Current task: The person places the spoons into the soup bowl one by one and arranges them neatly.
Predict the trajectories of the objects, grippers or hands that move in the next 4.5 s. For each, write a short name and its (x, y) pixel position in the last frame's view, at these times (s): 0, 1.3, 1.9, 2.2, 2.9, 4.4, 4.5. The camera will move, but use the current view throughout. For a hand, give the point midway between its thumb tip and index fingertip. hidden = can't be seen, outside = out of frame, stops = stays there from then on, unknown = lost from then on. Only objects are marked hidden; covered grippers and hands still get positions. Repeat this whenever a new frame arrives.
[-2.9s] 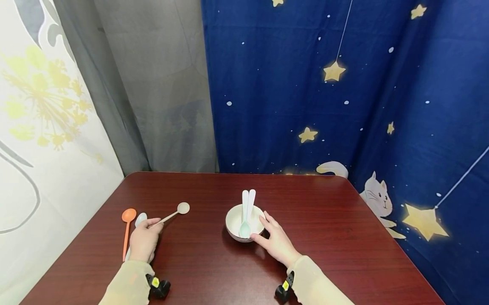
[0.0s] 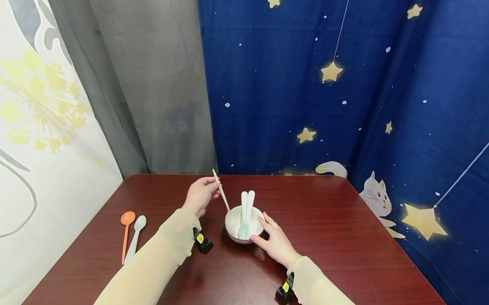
beige long-handled spoon: (225, 198) (240, 210) (240, 212) stops
left hand: (215, 182) (234, 195) (233, 197) (233, 198) (234, 202) (172, 207) (169, 208)

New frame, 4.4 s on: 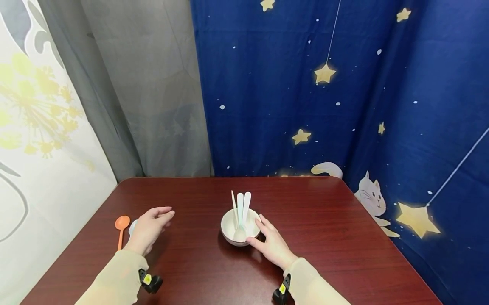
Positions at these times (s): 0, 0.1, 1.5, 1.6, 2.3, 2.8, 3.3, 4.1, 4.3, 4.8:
pale blue-gray spoon: (131, 230) (131, 230) (131, 230) (131, 230) (130, 245) (134, 243) (138, 242) (140, 241) stops
left hand: (168, 211) (164, 212) (121, 240) (121, 241) (126, 244) (130, 243) (133, 242) (133, 244) (134, 248) (132, 253)

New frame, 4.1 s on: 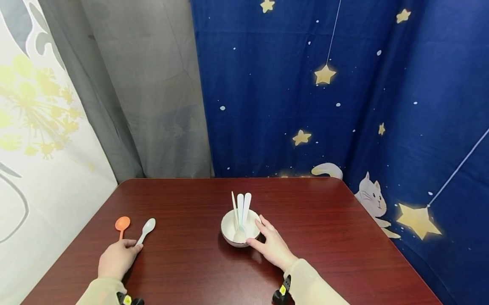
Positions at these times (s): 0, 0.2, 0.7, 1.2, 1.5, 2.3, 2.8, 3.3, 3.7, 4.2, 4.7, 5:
pale blue-gray spoon: (140, 241) (140, 242) (141, 241) (146, 237) (147, 236) (150, 235) (151, 234) (150, 232) (148, 230) (150, 233) (154, 236) (158, 233)
left hand: (133, 245) (134, 249) (132, 254) (136, 248) (137, 245) (138, 247) (139, 240) (135, 234) (131, 233) (130, 233) (134, 230) (139, 227)

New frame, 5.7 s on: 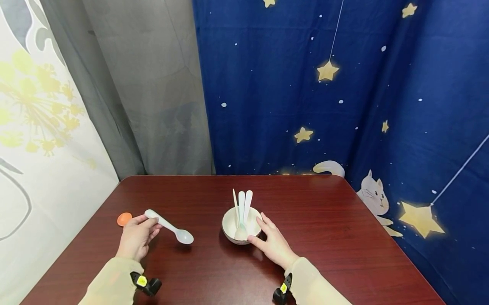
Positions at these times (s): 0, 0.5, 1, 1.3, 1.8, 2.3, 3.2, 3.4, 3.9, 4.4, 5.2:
pale blue-gray spoon: (169, 226) (180, 222) (192, 217) (200, 214) (211, 210) (219, 209) (233, 213) (233, 214) (235, 216) stops
left hand: (151, 217) (163, 211) (175, 204) (183, 200) (196, 196) (205, 194) (222, 198) (223, 199) (224, 201) (227, 202) (209, 201)

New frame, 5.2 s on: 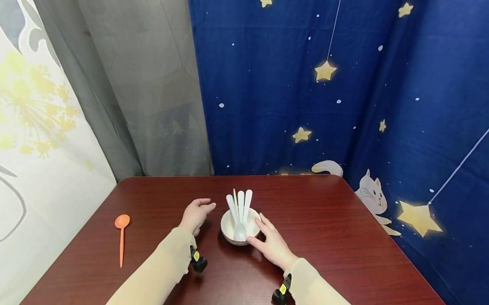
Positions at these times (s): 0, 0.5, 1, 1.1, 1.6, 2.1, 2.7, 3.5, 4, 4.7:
orange long-handled spoon: (121, 240) (121, 240) (121, 240) (121, 240) (121, 240) (121, 240) (119, 254) (122, 251) stops
left hand: (207, 202) (187, 208) (156, 214) (150, 217) (132, 226) (115, 231) (115, 239) (122, 242) (124, 242) (121, 249)

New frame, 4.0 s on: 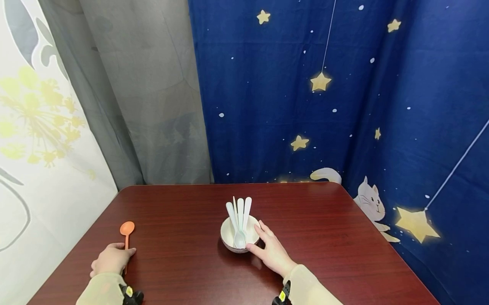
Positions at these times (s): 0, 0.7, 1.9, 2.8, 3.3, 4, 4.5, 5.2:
orange long-handled spoon: (127, 247) (126, 247) (138, 236) (136, 231) (131, 230) (137, 232) (146, 221) (166, 202)
left hand: (124, 248) (122, 255) (124, 244) (115, 238) (110, 235) (112, 235) (121, 221) (143, 198)

